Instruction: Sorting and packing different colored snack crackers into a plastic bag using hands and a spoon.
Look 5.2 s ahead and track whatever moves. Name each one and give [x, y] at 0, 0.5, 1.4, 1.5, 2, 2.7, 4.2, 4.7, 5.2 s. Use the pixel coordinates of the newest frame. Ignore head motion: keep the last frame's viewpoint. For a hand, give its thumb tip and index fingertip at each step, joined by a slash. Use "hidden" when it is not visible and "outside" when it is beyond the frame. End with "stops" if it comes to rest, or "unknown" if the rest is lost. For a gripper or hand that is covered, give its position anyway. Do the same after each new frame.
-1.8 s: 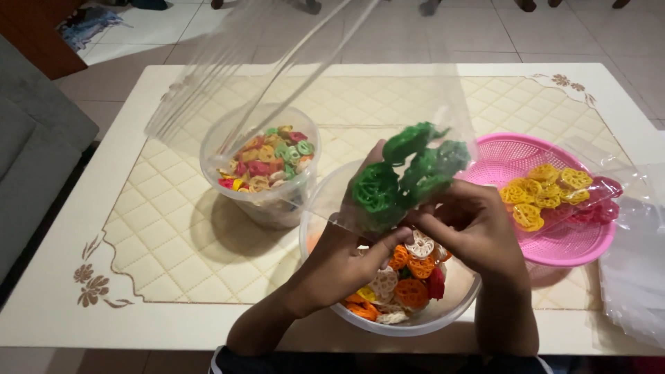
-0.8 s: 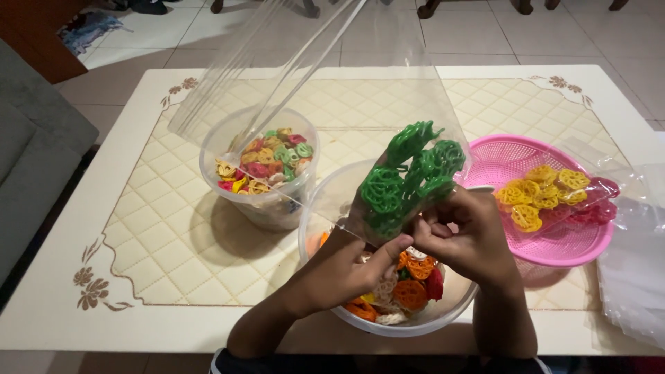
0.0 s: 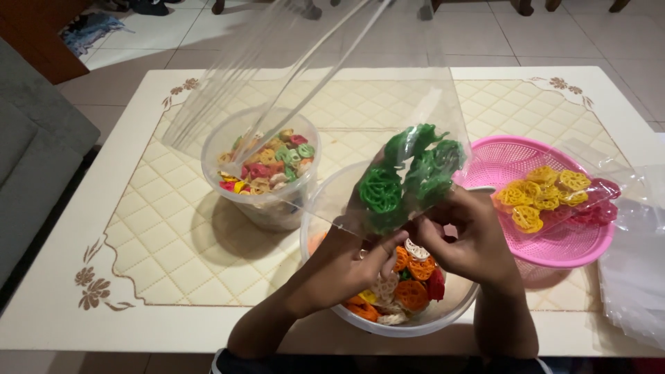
clear plastic bag of green crackers: [350, 114] [352, 115] [356, 121] [354, 121] [353, 122] [341, 102] [340, 104] [357, 115] [335, 103]
left hand: [407, 237]/[385, 191] [409, 240]/[391, 271] [406, 240]/[388, 276] [408, 244]/[388, 278] [411, 243]/[390, 274] [387, 238]/[373, 158] [347, 227]/[342, 154] [360, 246]/[367, 173] [342, 238]/[352, 182]
right hand: [411, 218]/[407, 214] [421, 220]/[420, 222] [419, 224]/[429, 230] [423, 223]/[431, 232] [420, 219]/[431, 229] [434, 208]/[445, 228] [413, 195]/[427, 184] [444, 204]/[455, 222] [435, 201]/[446, 184]

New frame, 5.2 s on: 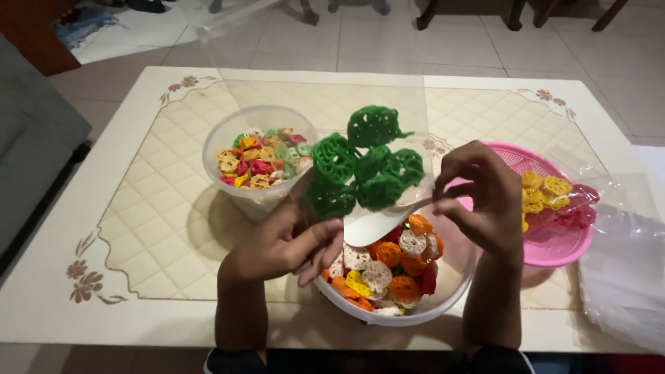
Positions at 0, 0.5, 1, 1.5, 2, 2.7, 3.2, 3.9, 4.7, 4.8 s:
clear plastic bag of green crackers: [338, 102] [414, 109] [398, 108] [378, 125] [371, 132] [383, 129] [382, 132] [392, 118] [399, 108] [396, 106]
left hand: [342, 230]/[352, 178] [357, 222]/[369, 168] [385, 216]/[388, 245] [395, 223]/[392, 247] [407, 232]/[399, 257] [406, 237]/[400, 248] [404, 234]/[406, 237] [362, 208]/[388, 223] [391, 210]/[396, 238] [390, 209]/[400, 239]
right hand: [430, 198]/[441, 182] [426, 208]/[433, 231] [415, 218]/[417, 238] [415, 228]/[408, 235] [413, 234]/[420, 247] [402, 236]/[409, 241] [409, 236]/[413, 245] [429, 237]/[419, 244] [426, 206]/[419, 228] [423, 213]/[413, 221]

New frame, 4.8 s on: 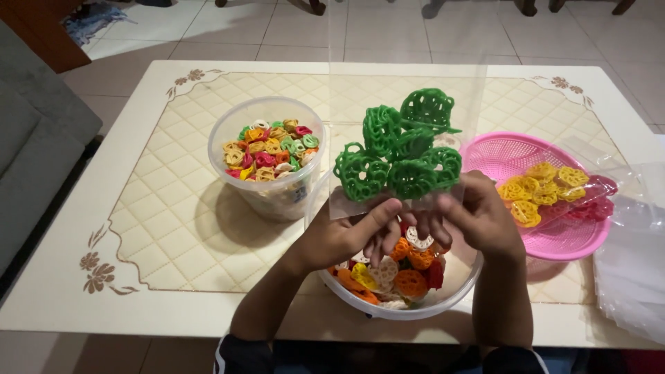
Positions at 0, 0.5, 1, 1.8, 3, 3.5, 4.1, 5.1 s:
clear plastic bag of green crackers: [405, 98] [418, 101] [416, 101] [419, 106] [420, 108] [452, 123] [428, 114] [395, 90]
left hand: [398, 204]/[408, 234] [395, 216]/[406, 233] [403, 216]/[412, 220] [402, 216]/[409, 235] [406, 217]/[411, 213] [406, 220]/[403, 243] [392, 222]/[401, 233] [389, 191]/[412, 223]
right hand: [432, 208]/[422, 216] [432, 210]/[418, 215] [439, 214]/[421, 217] [430, 205]/[418, 208] [418, 215]/[414, 209] [419, 216]/[413, 221] [409, 213]/[412, 220] [448, 182]/[434, 193]

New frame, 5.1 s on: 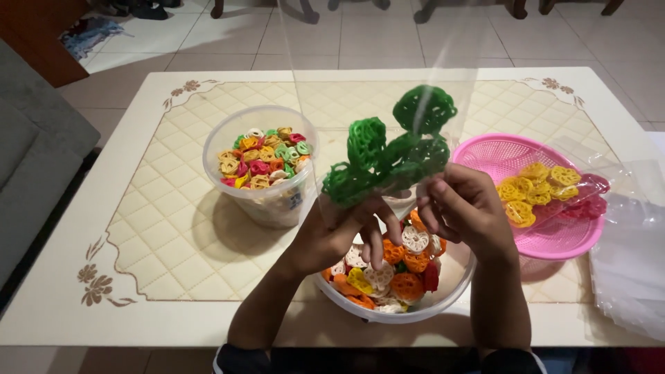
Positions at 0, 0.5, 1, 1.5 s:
clear plastic bag of green crackers: [381, 96] [379, 93] [399, 94] [374, 99]
left hand: [378, 195]/[402, 226] [375, 200]/[397, 224] [375, 203]/[395, 230] [365, 185]/[339, 119]
right hand: [438, 185]/[425, 196] [443, 177]/[446, 207] [437, 181]/[438, 196] [427, 174]/[416, 160]

